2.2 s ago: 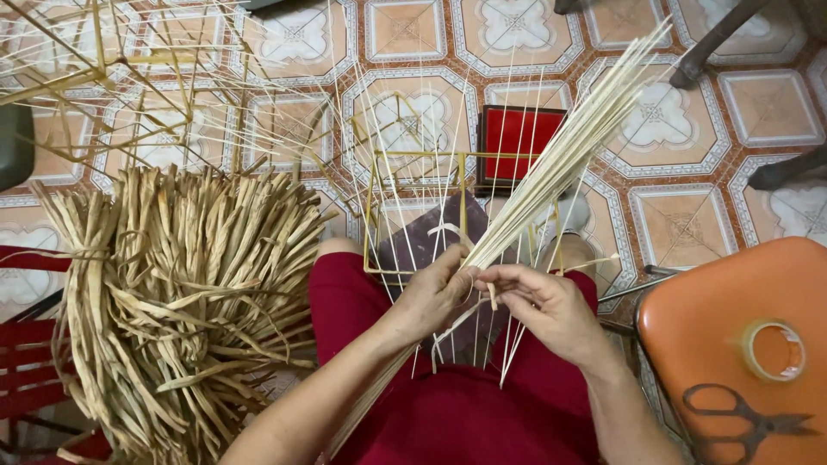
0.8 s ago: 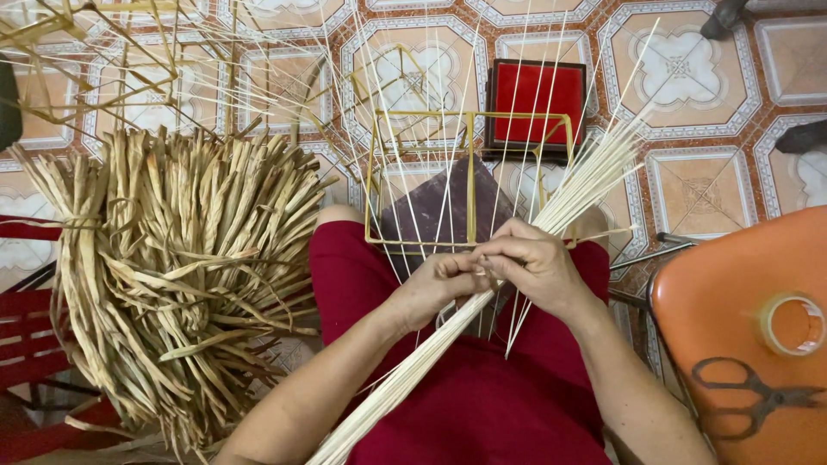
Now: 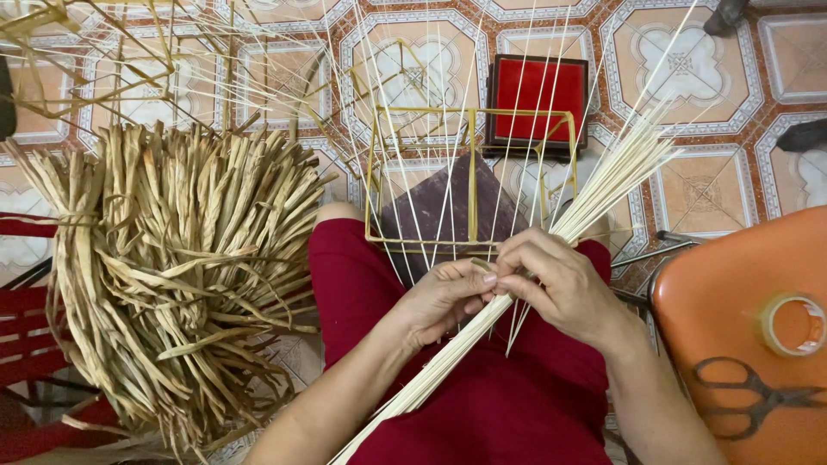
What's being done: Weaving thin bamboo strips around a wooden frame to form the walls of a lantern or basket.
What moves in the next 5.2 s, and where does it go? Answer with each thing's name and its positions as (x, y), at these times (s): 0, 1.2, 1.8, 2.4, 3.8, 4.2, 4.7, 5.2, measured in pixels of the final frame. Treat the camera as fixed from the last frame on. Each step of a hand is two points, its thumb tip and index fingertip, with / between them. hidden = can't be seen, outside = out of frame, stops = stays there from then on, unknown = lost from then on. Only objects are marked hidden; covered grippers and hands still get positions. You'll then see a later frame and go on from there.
bundle of thin white bamboo strips: (510, 292) (496, 280) (491, 276) (499, 282) (508, 285) (504, 291) stops
left hand: (490, 274)/(496, 279) (503, 280)/(495, 279) (491, 295)/(487, 293) (479, 287)/(487, 280) (484, 278)/(497, 273) (479, 271)/(482, 265) (492, 280)/(495, 277) (489, 278)/(490, 271)
right hand: (499, 280)/(506, 276) (500, 269)/(498, 264) (508, 254)/(507, 253) (508, 275)/(507, 273) (516, 266)/(508, 261) (508, 285)/(512, 276) (499, 267)/(496, 263) (502, 272)/(503, 273)

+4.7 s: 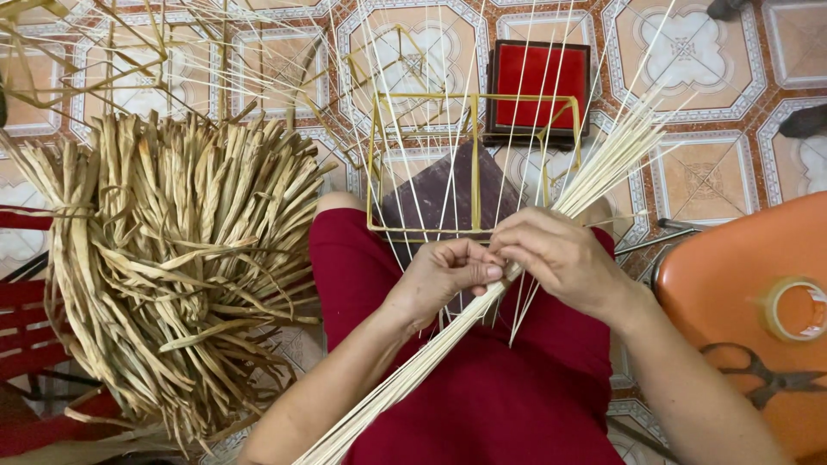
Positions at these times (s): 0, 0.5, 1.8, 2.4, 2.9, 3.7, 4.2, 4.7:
bundle of thin white bamboo strips: (508, 274) (504, 279) (492, 253) (481, 246) (478, 231) (386, 245) (311, 232) (352, 217)
yellow rectangular basket frame with white stakes: (473, 164) (473, 164) (473, 164) (473, 164) (473, 164) (489, 186) (485, 192) (473, 187)
left hand: (496, 271)/(498, 268) (493, 269)/(494, 262) (496, 252)/(478, 256) (478, 258)/(472, 261) (477, 254)/(468, 225) (390, 259)/(415, 266) (331, 246)/(336, 250) (374, 237)/(371, 231)
right hand: (503, 258)/(500, 254) (506, 264)/(507, 264) (495, 236)/(493, 233) (502, 213)/(506, 216) (505, 198)/(511, 168) (479, 257)/(487, 227) (478, 255)/(479, 250) (558, 262)/(553, 249)

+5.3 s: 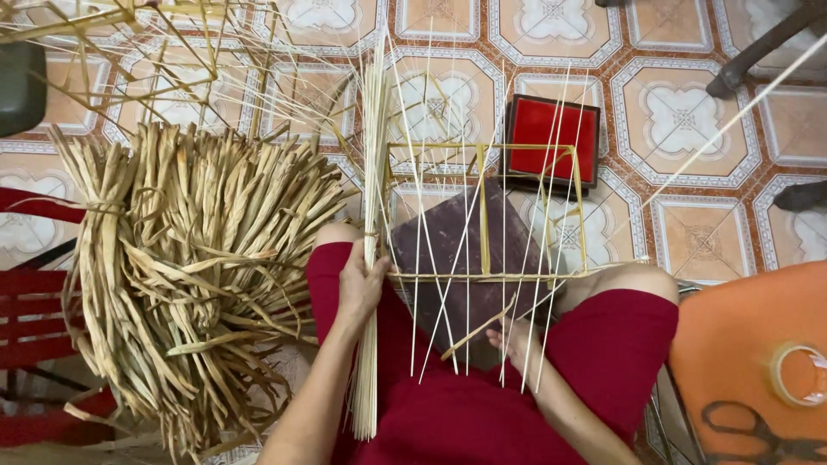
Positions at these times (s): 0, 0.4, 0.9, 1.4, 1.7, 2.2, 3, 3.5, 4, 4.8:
bundle of thin white bamboo strips: (371, 236) (370, 238) (370, 240) (335, 238) (339, 227) (1, 332) outside outside hidden hidden
left hand: (384, 256)/(382, 244) (385, 259)/(384, 248) (384, 260)/(382, 248) (329, 254)/(330, 234) (344, 239)/(336, 229) (26, 328)/(43, 319) outside outside (23, 312)/(14, 302) (282, 204)/(283, 208)
right hand: (503, 316)/(501, 315) (517, 309)/(527, 301) (580, 328)/(571, 326) (480, 283)/(475, 273) (478, 284)/(473, 273) (474, 290)/(475, 270) (481, 287)/(483, 270) (485, 286)/(487, 269) stops

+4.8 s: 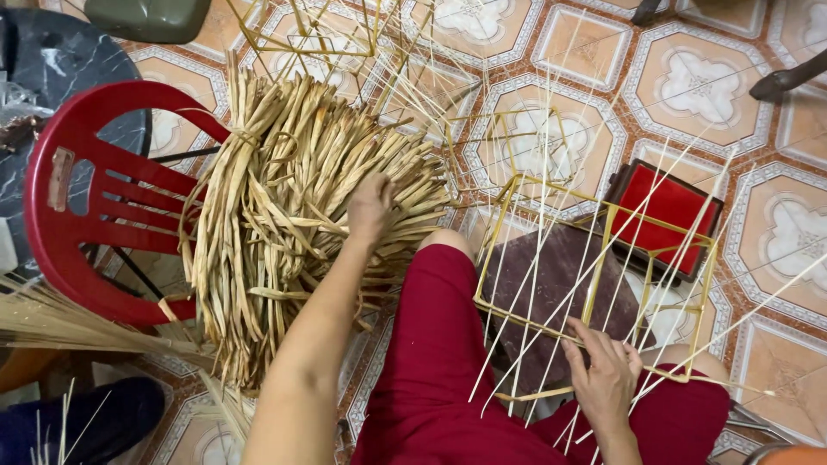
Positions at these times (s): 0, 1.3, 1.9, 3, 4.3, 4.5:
single flat dried water hyacinth strand: hidden hidden hidden (153, 134) (629, 332) (563, 305)
small tied bundle of dried water hyacinth stalks: (233, 181) (268, 201) (280, 228) (301, 214) stops
left hand: (392, 185)/(390, 188) (317, 221)/(241, 174) (305, 274)/(275, 223) (170, 151)/(175, 154) (489, 279)/(483, 284) (494, 285)/(488, 282)
right hand: (565, 344)/(570, 325) (565, 344)/(570, 325) (568, 342)/(575, 325) (562, 344)/(569, 323) (638, 341)/(635, 306) (550, 296)/(547, 281)

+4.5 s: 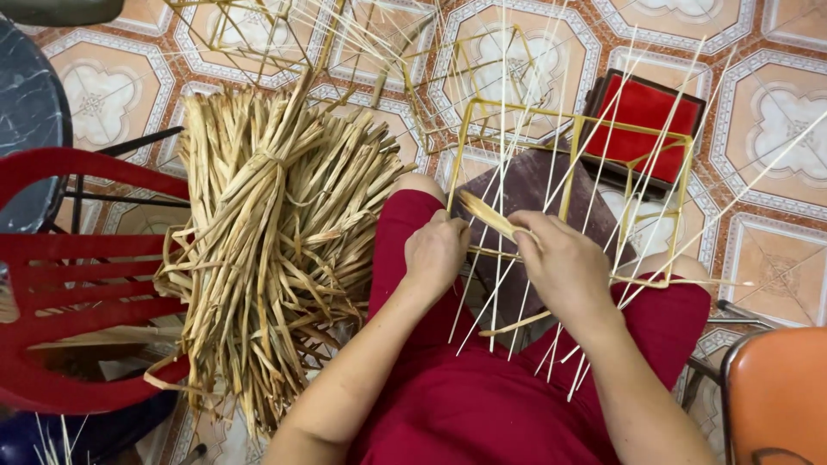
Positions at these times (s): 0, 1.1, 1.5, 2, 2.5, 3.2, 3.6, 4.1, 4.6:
single flat dried water hyacinth strand: (530, 239) (492, 232) (529, 287) (524, 287) (491, 251) (497, 311) (508, 310) (507, 303) (498, 298)
left hand: (467, 232)/(461, 230) (457, 231)/(454, 245) (458, 238)/(458, 243) (430, 210)/(430, 223) (391, 211)/(393, 210) (458, 237)/(455, 222) (475, 245)/(477, 224) (458, 236)/(456, 230) (451, 216)/(451, 216)
right hand: (516, 233)/(512, 218) (487, 222)/(481, 223) (473, 225)/(467, 227) (468, 236)/(461, 226) (467, 250)/(470, 242) (487, 294)/(492, 305) (521, 259)/(523, 249) (535, 244)/(519, 235) (471, 226)/(464, 220)

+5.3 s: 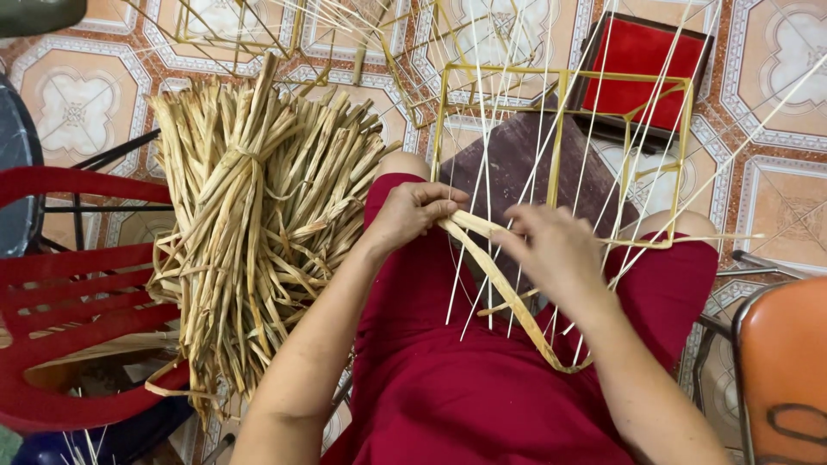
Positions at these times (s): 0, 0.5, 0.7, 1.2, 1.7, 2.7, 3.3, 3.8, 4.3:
single flat dried water hyacinth strand: (500, 284) (486, 276) (522, 250) (558, 155) (541, 148) (519, 228) (520, 229) (511, 237) (502, 235)
left hand: (455, 203)/(465, 198) (453, 201)/(456, 197) (450, 203)/(455, 203) (461, 210)/(451, 211) (464, 202)/(460, 208) (471, 203)/(465, 183) (482, 206)/(470, 208) (488, 213)/(485, 213) (424, 174)/(423, 157)
right hand: (499, 235)/(510, 224) (482, 289)/(491, 290) (528, 263)/(520, 258) (494, 224)/(486, 222) (536, 192)/(522, 197) (512, 243)/(525, 232) (516, 205)/(504, 182) (496, 219)/(497, 209) (510, 238)/(517, 236)

